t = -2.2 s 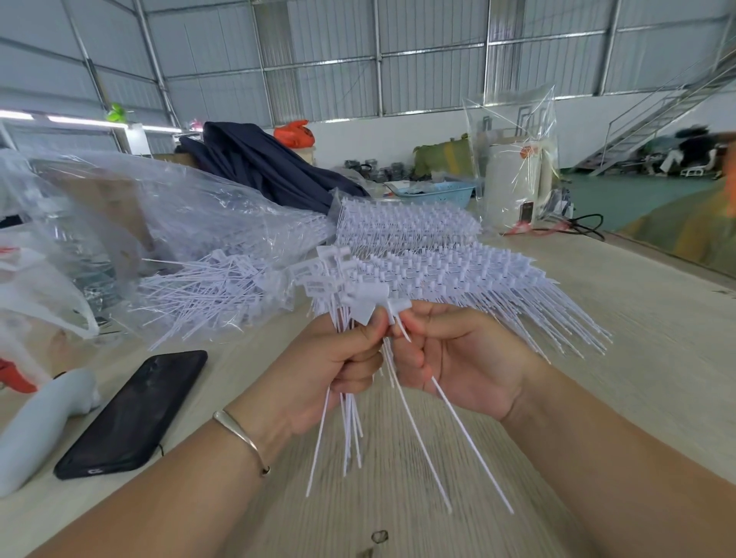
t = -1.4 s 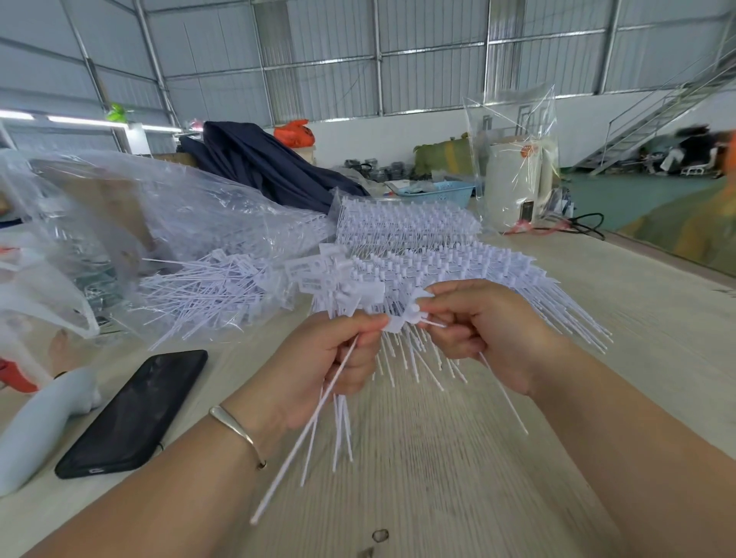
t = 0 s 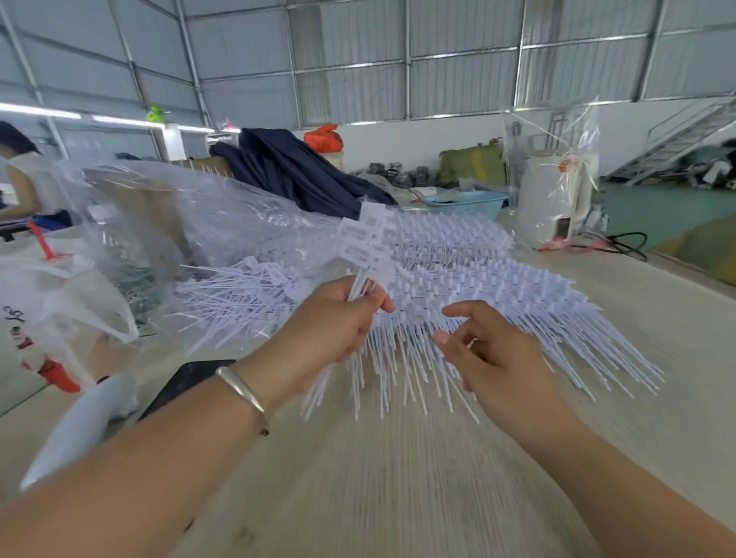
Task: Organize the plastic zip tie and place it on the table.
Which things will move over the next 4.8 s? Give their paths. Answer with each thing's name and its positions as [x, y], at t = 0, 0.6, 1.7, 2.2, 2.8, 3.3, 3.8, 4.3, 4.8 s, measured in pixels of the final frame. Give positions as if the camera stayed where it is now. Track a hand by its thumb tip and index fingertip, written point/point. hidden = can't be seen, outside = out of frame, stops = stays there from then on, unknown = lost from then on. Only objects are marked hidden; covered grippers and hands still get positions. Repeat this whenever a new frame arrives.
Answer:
strip of joined white zip ties: hidden hidden hidden [458, 274] [453, 274] [444, 265] [488, 199] [429, 233] [453, 336]
left hand: [382, 295]/[388, 311] [232, 247]/[230, 229] [386, 326]/[359, 320] [382, 282]/[370, 285] [368, 267]/[362, 274] [367, 253]/[366, 254] [334, 198]/[344, 194] [301, 222]/[294, 228] [315, 354]/[320, 352]
right hand: [435, 332]/[437, 315] [429, 355]/[423, 326] [450, 374]/[438, 356] [463, 347]/[462, 317] [463, 368]/[456, 351] [456, 374]/[450, 354] [472, 334]/[472, 345] [504, 316]/[494, 320] [474, 330]/[474, 345]

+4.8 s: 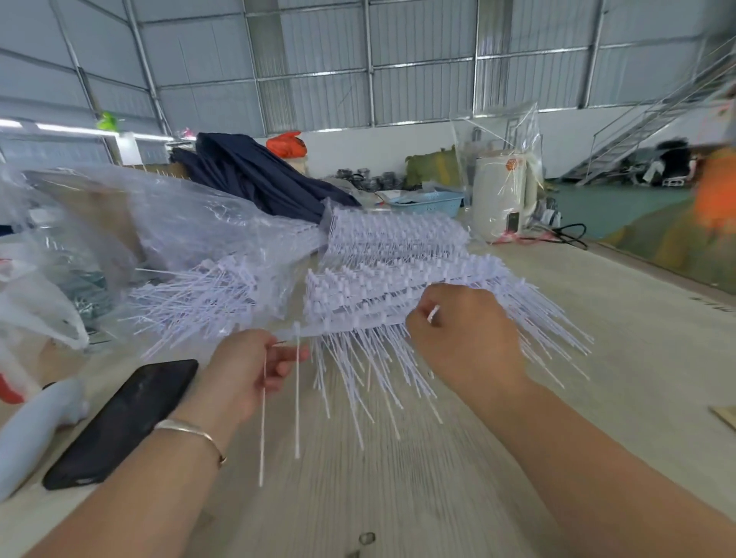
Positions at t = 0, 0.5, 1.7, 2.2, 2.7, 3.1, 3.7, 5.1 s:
strip of joined white zip ties: [403, 316] [474, 357] [437, 346] [454, 353] [450, 359] [459, 352] [441, 349] [463, 348]
bunch of white zip ties: hidden hidden hidden hidden [303, 373] [310, 363] [312, 360] [318, 354]
left hand: [274, 345]/[278, 342] [341, 349]/[354, 349] [364, 350]/[368, 370] [355, 333]/[334, 357] [332, 352]/[304, 355] [331, 322]/[339, 346] [350, 339]/[345, 346] [336, 316]/[322, 342]
right hand: [418, 307]/[419, 321] [371, 335]/[366, 316] [353, 334]/[355, 351] [379, 327]/[380, 338] [376, 351]/[370, 359] [385, 344]/[376, 336] [378, 328]/[381, 342] [400, 330]/[391, 328]

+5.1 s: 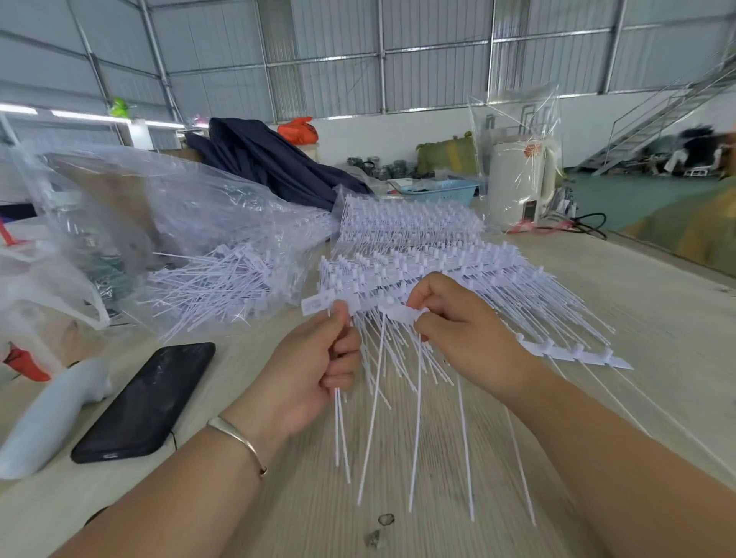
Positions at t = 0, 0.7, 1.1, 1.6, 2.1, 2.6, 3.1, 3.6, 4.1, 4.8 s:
strip of joined white zip ties: [483, 336] [462, 331] [445, 330] [443, 333] [442, 326] [445, 349] [456, 329] [444, 318] [431, 318] [442, 318]
bunch of white zip ties: [336, 339] [334, 340] [335, 343] [354, 354] [339, 339] [345, 352] [338, 342] stops
left hand: [353, 302]/[339, 327] [375, 322]/[361, 327] [368, 325]/[352, 328] [389, 331]/[382, 348] [374, 329]/[355, 343] [382, 356]/[351, 357] [377, 333]/[370, 329] [383, 328]/[354, 340] [374, 322]/[338, 330] [362, 304]/[352, 324]
right hand: [418, 317]/[409, 314] [390, 312]/[400, 298] [398, 316]/[406, 330] [381, 328]/[388, 343] [405, 315]/[418, 330] [409, 347]/[427, 355] [425, 319]/[423, 325] [393, 315]/[394, 301] [404, 309]/[407, 324] [410, 304]/[411, 316]

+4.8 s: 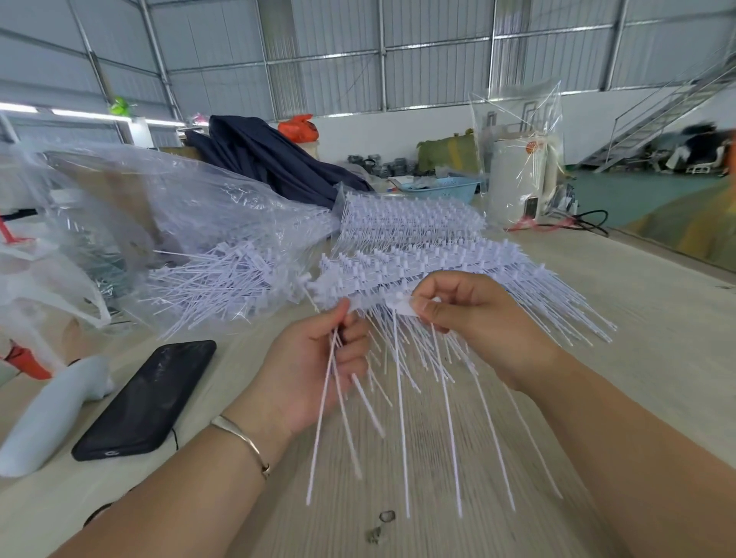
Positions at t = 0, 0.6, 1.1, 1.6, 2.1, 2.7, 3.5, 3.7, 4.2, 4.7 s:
strip of joined white zip ties: [443, 315] [434, 313] [434, 315] [420, 327] [427, 332] [440, 332] [418, 320] [418, 318] [440, 293] [431, 297]
bunch of white zip ties: [332, 339] [335, 343] [329, 339] [351, 344] [333, 328] [318, 331] [321, 332] [321, 332] [352, 295] [366, 312]
left hand: [362, 301]/[353, 321] [342, 286]/[365, 331] [372, 316]/[355, 325] [395, 323]/[393, 344] [375, 329]/[351, 338] [357, 311]/[341, 323] [375, 320]/[358, 321] [373, 318]/[356, 316] [405, 291]/[379, 299] [403, 286]/[405, 303]
right hand: [410, 301]/[411, 313] [416, 307]/[408, 303] [397, 307]/[405, 309] [387, 322]/[382, 329] [405, 318]/[406, 327] [424, 314]/[410, 325] [399, 308]/[387, 285] [404, 305]/[406, 315] [438, 277]/[439, 296] [416, 288]/[414, 307]

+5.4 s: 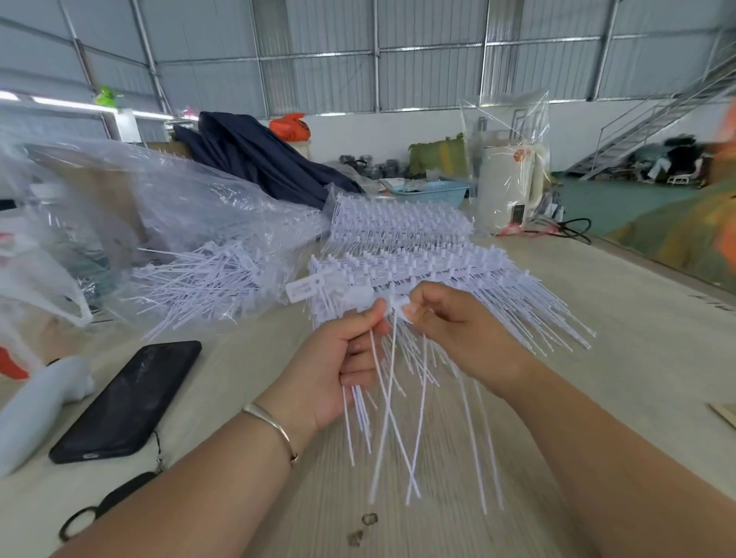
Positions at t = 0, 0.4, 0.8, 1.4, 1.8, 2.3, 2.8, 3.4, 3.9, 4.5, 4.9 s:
strip of joined white zip ties: [416, 315] [422, 324] [431, 335] [415, 325] [407, 313] [407, 319] [426, 328] [415, 310] [402, 312] [408, 322] [410, 309]
bunch of white zip ties: [343, 331] [344, 325] [346, 319] [337, 317] [332, 318] [358, 340] [342, 322] [336, 323] [343, 325] [355, 340] [351, 330]
left hand: [389, 305]/[380, 331] [386, 306]/[386, 336] [389, 321]/[355, 337] [379, 293]/[378, 316] [375, 310]/[370, 313] [405, 315]/[405, 332] [392, 322]/[370, 341] [383, 308]/[358, 312] [386, 304]/[363, 321] [403, 316]/[399, 342] [405, 297]/[413, 334]
right hand: [400, 304]/[413, 325] [408, 307]/[416, 327] [420, 329]/[424, 341] [414, 333]/[392, 316] [409, 304]/[412, 320] [398, 322]/[396, 335] [421, 318]/[425, 319] [432, 309]/[424, 300] [413, 311]/[409, 308] [406, 326]/[409, 330] [409, 316]/[411, 327]

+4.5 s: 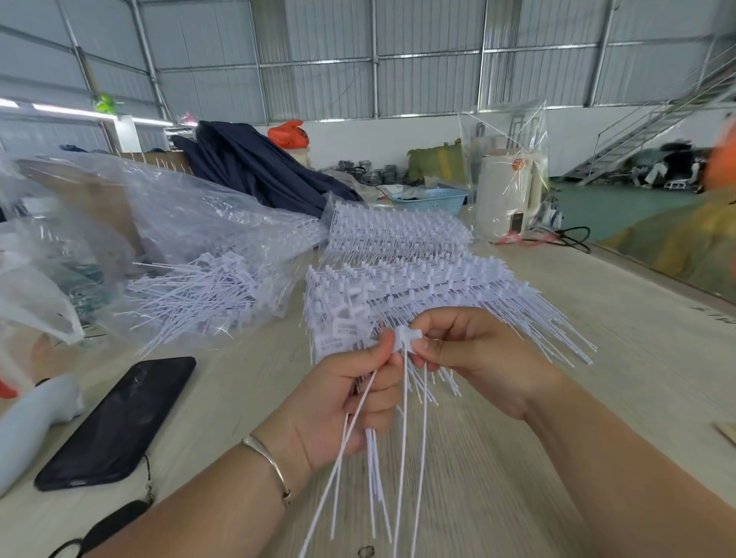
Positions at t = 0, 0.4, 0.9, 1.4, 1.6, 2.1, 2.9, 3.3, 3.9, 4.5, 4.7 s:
strip of joined white zip ties: [406, 343] [407, 329] [436, 375] [450, 340] [439, 345] [407, 341] [394, 335] [412, 337] [426, 319] [401, 318] [403, 301]
bunch of white zip ties: [351, 362] [347, 351] [359, 348] [350, 357] [345, 357] [344, 351] [339, 346] [355, 354] [351, 342] [364, 345] [353, 319]
left hand: [400, 337]/[396, 364] [402, 318]/[411, 355] [412, 364]/[398, 390] [401, 353]/[372, 355] [402, 351]/[370, 364] [373, 323]/[385, 355] [391, 336]/[388, 343] [416, 345]/[421, 351] [384, 314]/[372, 341] [402, 327]/[406, 345] [387, 307]/[396, 315]
right hand: [404, 347]/[406, 351] [406, 337]/[408, 348] [438, 372]/[448, 381] [438, 333]/[448, 342] [444, 343]/[430, 340] [416, 346]/[413, 331] [415, 337]/[408, 325] [420, 349]/[412, 337] [430, 310]/[441, 318] [408, 324]/[405, 329] [419, 301]/[403, 322]

